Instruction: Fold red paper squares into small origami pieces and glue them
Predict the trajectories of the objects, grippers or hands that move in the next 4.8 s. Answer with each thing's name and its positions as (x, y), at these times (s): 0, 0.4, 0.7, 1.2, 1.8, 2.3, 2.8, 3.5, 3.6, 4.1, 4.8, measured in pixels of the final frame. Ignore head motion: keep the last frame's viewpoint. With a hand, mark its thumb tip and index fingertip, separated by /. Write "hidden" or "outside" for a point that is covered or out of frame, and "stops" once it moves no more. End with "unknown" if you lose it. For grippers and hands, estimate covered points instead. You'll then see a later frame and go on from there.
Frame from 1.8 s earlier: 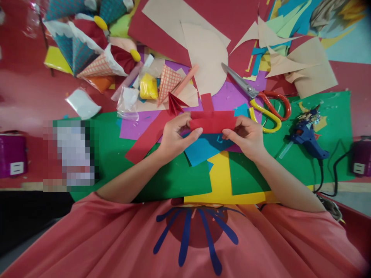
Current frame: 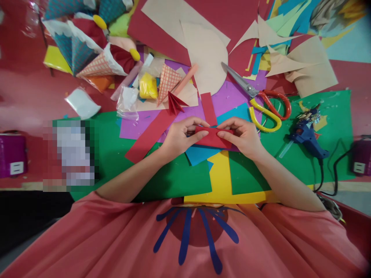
red paper square: (212, 137) (213, 139) (213, 142) (214, 145) (211, 141) (211, 142) (211, 136) (211, 147) (211, 144) (212, 140) (212, 145)
left hand: (211, 133)/(207, 127) (211, 133)/(208, 129) (212, 135)/(209, 132) (212, 137)/(214, 135) (209, 131)/(210, 130) (209, 136)/(213, 132) (206, 131)/(211, 125) (209, 140)/(212, 134) (208, 136)/(211, 131) (207, 130)/(210, 127) (208, 137)/(214, 124)
right hand: (215, 133)/(217, 130) (216, 132)/(217, 131) (214, 135)/(212, 133) (213, 137)/(217, 139) (214, 138)/(217, 139) (213, 137)/(217, 138) (218, 129)/(224, 133) (213, 139)/(214, 143) (215, 136)/(217, 141) (215, 133)/(220, 137) (214, 142)/(222, 146)

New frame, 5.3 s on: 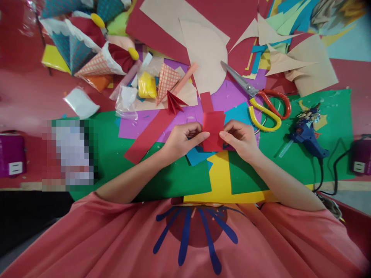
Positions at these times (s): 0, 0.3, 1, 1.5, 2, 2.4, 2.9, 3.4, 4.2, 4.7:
red paper square: (213, 131) (213, 130) (211, 134) (209, 137) (210, 144) (211, 145) (211, 148) (212, 140) (207, 138) (207, 143)
left hand: (214, 133)/(199, 140) (211, 129)/(200, 137) (209, 127)/(198, 135) (205, 127)/(195, 135) (207, 132)/(193, 141) (206, 133)/(194, 143) (205, 128)/(199, 139) (213, 133)/(200, 142) (209, 126)/(189, 139) (208, 131)/(192, 143)
right hand: (217, 133)/(223, 138) (216, 133)/(222, 137) (214, 136)/(221, 140) (212, 139)/(220, 142) (215, 133)/(222, 140) (216, 132)/(224, 142) (215, 133)/(222, 144) (220, 125)/(222, 138) (212, 141)/(215, 143) (216, 129)/(219, 135)

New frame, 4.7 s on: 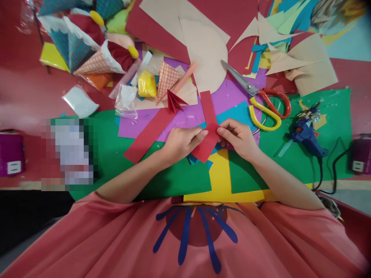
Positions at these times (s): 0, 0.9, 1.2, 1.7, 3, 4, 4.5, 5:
red paper square: (207, 142) (212, 138) (209, 141) (208, 144) (209, 133) (214, 130) (214, 126) (216, 126)
left hand: (208, 131)/(192, 142) (208, 133)/(188, 142) (203, 134)/(201, 141) (199, 134)/(197, 143) (203, 126)/(198, 133) (214, 145)/(213, 118) (214, 142)/(209, 116) (214, 141)/(210, 121)
right hand: (217, 128)/(219, 134) (222, 123)/(225, 132) (216, 139)/(219, 141) (215, 136)/(218, 141) (220, 128)/(219, 124) (226, 120)/(229, 126) (232, 132)/(224, 117) (216, 139)/(216, 120)

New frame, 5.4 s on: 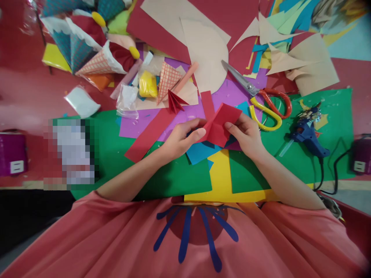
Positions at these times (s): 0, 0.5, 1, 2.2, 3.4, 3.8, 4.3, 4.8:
red paper square: (217, 126) (213, 125) (215, 122) (218, 121) (218, 140) (228, 130) (223, 137) (217, 142)
left hand: (207, 127)/(208, 130) (209, 124)/(205, 132) (204, 121)/(186, 134) (208, 130)/(208, 127) (209, 137)/(212, 139) (209, 137)/(204, 147) (209, 137)/(202, 136) (205, 137)/(199, 145)
right hand: (224, 123)/(220, 117) (221, 127)/(220, 117) (227, 119)/(228, 113) (216, 121)/(214, 117) (213, 138)/(214, 138) (223, 120)/(226, 124) (218, 131)/(217, 132) (210, 139)/(213, 140)

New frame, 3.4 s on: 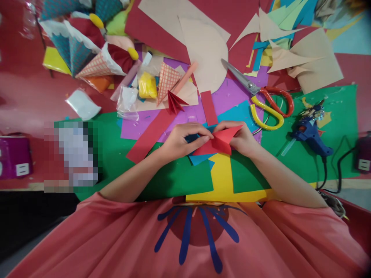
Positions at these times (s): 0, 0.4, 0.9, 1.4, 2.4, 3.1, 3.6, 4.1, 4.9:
red paper square: (219, 141) (228, 130) (224, 138) (218, 142) (216, 127) (215, 130) (215, 131) (216, 134) (208, 131)
left hand: (210, 137)/(212, 140) (209, 138)/(205, 148) (209, 137)/(203, 137) (205, 138)/(200, 146) (214, 130)/(201, 135) (198, 122)/(208, 127) (209, 132)/(213, 120) (210, 136)/(215, 125) (206, 130)/(208, 122)
right hand: (214, 138)/(214, 138) (224, 121)/(227, 124) (218, 132)/(218, 132) (210, 140)/(213, 140) (212, 131)/(210, 126) (210, 127)/(215, 125) (212, 126)/(213, 127) (213, 127)/(215, 133) (211, 132)/(209, 135)

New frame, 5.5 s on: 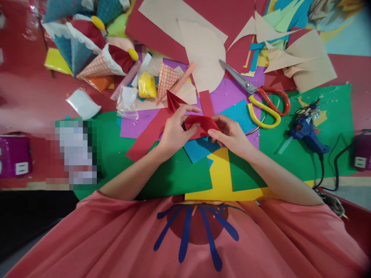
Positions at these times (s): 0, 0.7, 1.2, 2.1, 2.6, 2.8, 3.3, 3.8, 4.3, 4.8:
red paper square: (201, 126) (214, 129) (217, 128) (217, 125) (218, 130) (217, 130) (217, 128) (215, 130) (215, 135) (214, 141)
left hand: (198, 125)/(200, 113) (203, 128)/(210, 123) (203, 129)/(214, 125) (198, 120)/(202, 118) (198, 127)/(210, 128) (198, 125)/(210, 126) (198, 126)/(210, 127) (207, 128)/(207, 127) (209, 126)/(205, 138) (207, 132)/(203, 139)
right hand: (205, 131)/(208, 128) (214, 123)/(213, 120) (218, 116)/(212, 120) (222, 118)/(215, 111) (216, 122)/(213, 121) (215, 122)/(215, 120) (219, 120)/(219, 120) (216, 123)/(216, 126) (216, 125)/(218, 131) (212, 131)/(214, 136)

